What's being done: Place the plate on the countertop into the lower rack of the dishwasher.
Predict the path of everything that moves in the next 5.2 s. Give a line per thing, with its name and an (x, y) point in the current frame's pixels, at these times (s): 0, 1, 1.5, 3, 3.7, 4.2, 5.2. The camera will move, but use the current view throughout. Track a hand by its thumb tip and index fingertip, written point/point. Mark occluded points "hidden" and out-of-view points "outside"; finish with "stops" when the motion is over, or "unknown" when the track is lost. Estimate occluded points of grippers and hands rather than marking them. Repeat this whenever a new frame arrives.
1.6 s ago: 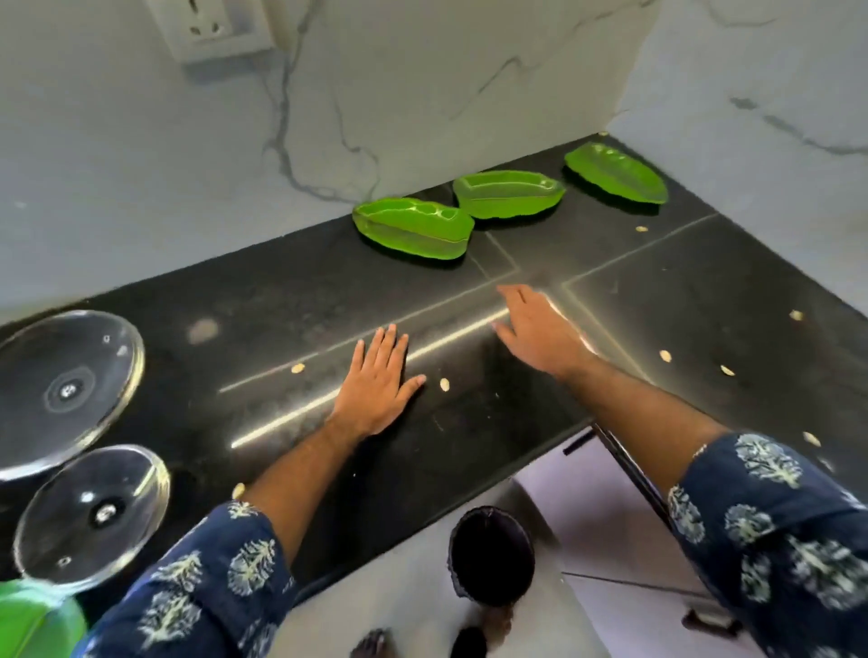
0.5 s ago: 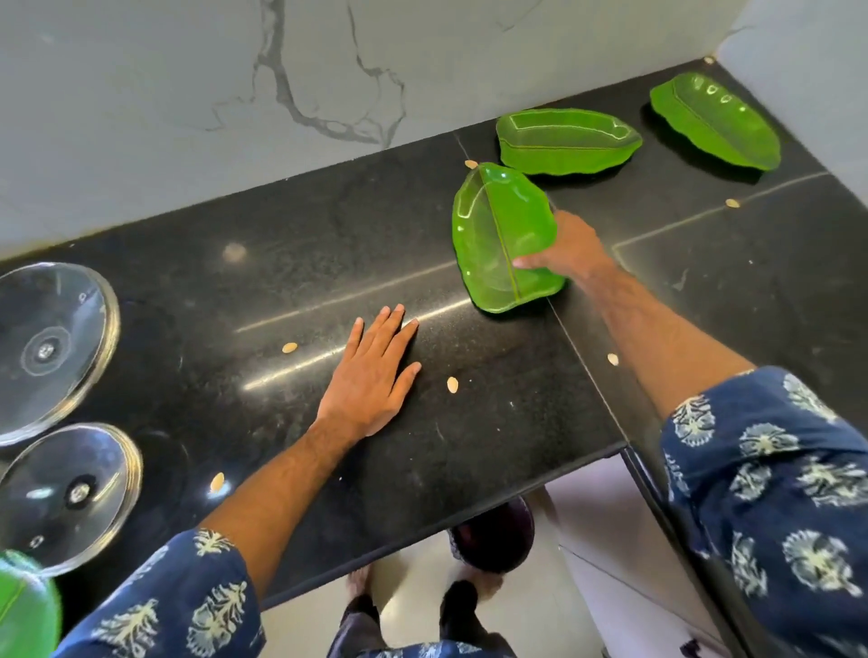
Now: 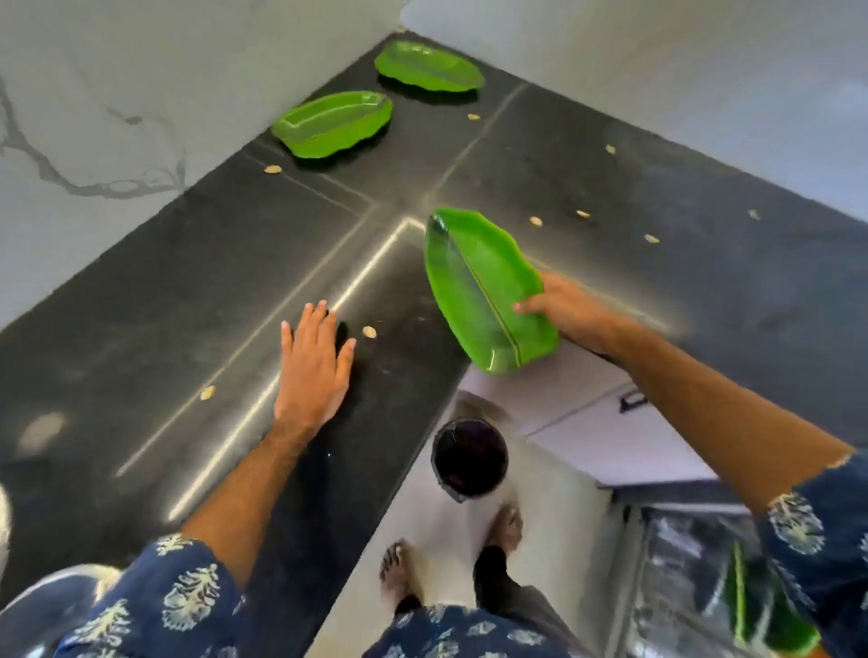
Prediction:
green leaf-shaped plate: (486, 289) outside (719, 633) (716, 593) (716, 593) hidden hidden
left hand: (345, 342)/(335, 319) (764, 649)/(776, 634) (709, 563)/(723, 546) (710, 567)/(734, 565) (745, 632)/(757, 571) (505, 417)/(480, 353) (315, 310)/(284, 285)
right hand: (519, 317)/(500, 287) outside outside/(717, 644) (677, 622)/(697, 600) outside/(847, 613) (595, 430)/(612, 363) (354, 190)/(340, 150)

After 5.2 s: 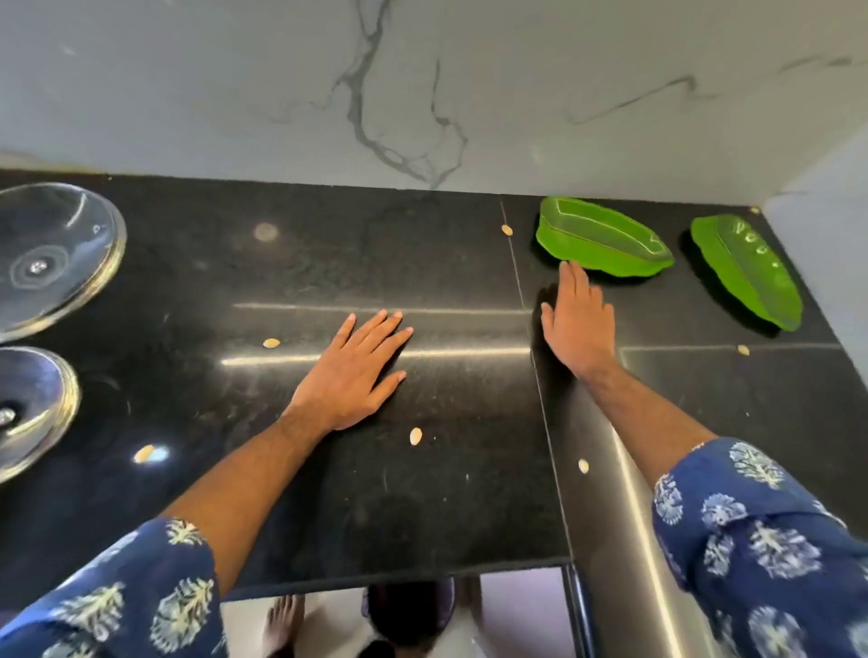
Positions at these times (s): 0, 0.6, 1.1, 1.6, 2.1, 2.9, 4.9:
green leaf-shaped plate: (602, 237) (557, 320) (558, 364) outside outside outside hidden
left hand: (401, 371)/(405, 326) (398, 367)/(403, 324) (395, 369)/(401, 329) (433, 520)/(471, 494) outside outside unknown
right hand: (547, 309)/(571, 268) (548, 361)/(567, 361) (579, 414)/(570, 380) outside outside outside unknown

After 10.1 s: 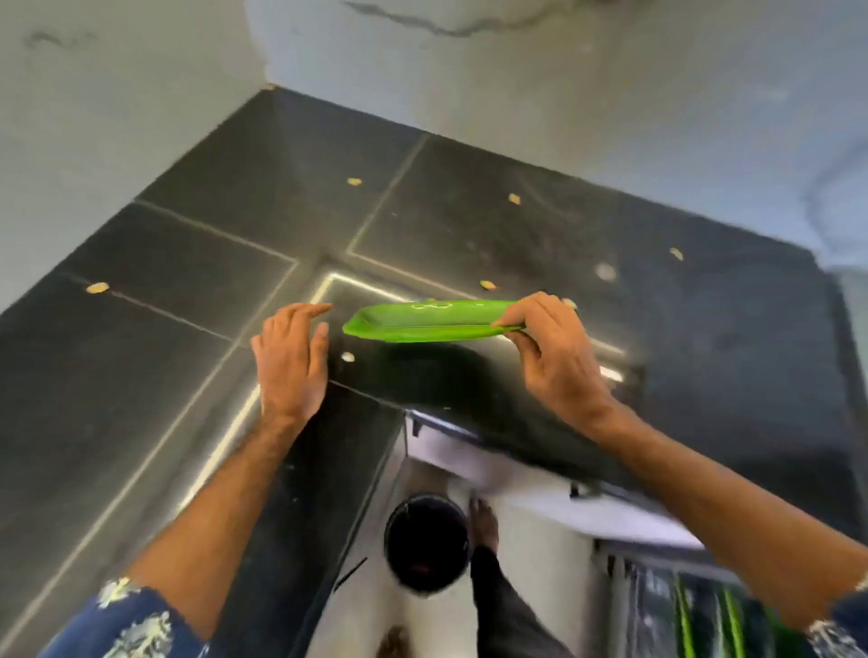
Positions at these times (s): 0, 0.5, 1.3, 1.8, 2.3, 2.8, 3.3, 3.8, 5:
green leaf-shaped plate: (434, 320) outside outside outside outside outside stops
left hand: (322, 322)/(332, 310) (683, 626)/(708, 588) outside outside outside outside outside outside outside
right hand: (516, 328)/(505, 324) outside outside outside outside outside outside outside outside

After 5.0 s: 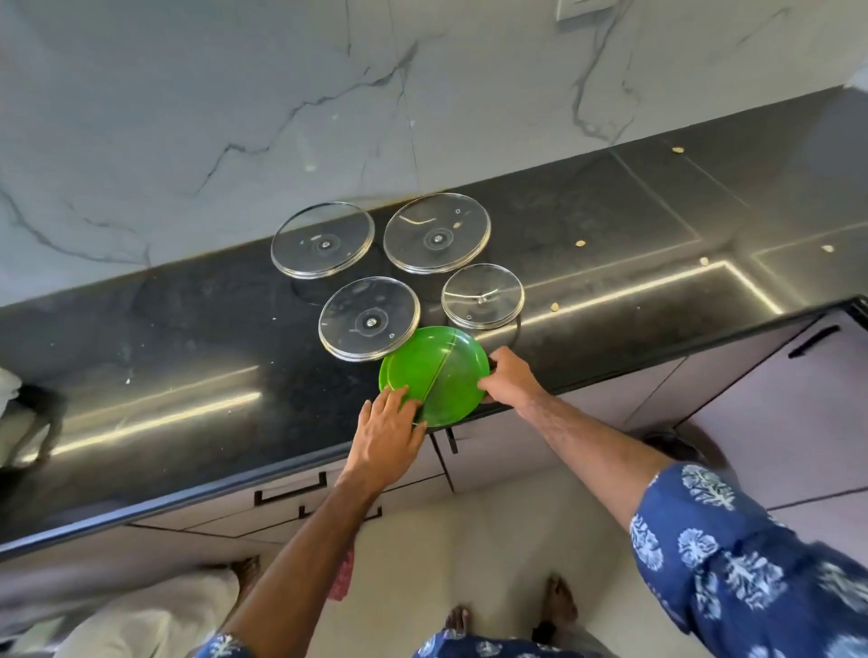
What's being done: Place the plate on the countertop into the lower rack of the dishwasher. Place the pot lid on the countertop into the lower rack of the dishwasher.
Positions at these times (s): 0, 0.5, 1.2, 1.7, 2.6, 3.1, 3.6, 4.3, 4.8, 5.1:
round green plate: (434, 376) (577, 485) outside outside outside outside outside stops
left hand: (423, 421)/(417, 407) (513, 463)/(517, 423) outside outside outside outside outside outside/(573, 576) (414, 428)/(395, 376) (445, 354)/(426, 316)
right hand: (482, 387)/(488, 364) (634, 532)/(623, 492) outside outside outside outside outside outside/(725, 628) (490, 412)/(511, 355) (510, 315)/(531, 301)

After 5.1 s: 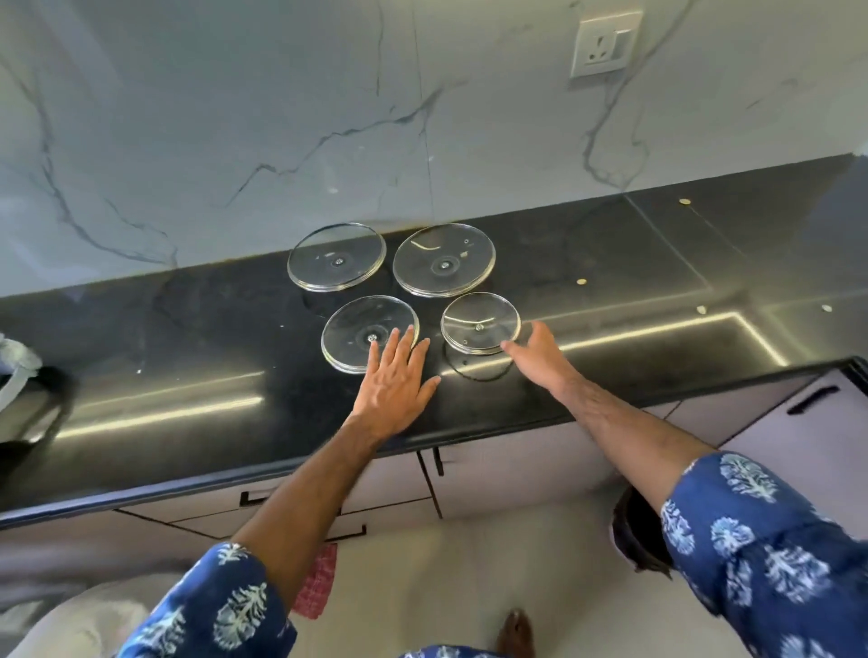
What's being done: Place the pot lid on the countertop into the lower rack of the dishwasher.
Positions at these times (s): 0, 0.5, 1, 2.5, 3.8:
small glass pot lid: (480, 323) (483, 328) (595, 420) outside outside
left hand: (436, 374)/(421, 337) (458, 337)/(453, 304) (573, 396)/(592, 390) outside outside
right hand: (502, 343)/(525, 332) (500, 348)/(509, 329) (618, 474)/(617, 430) outside outside

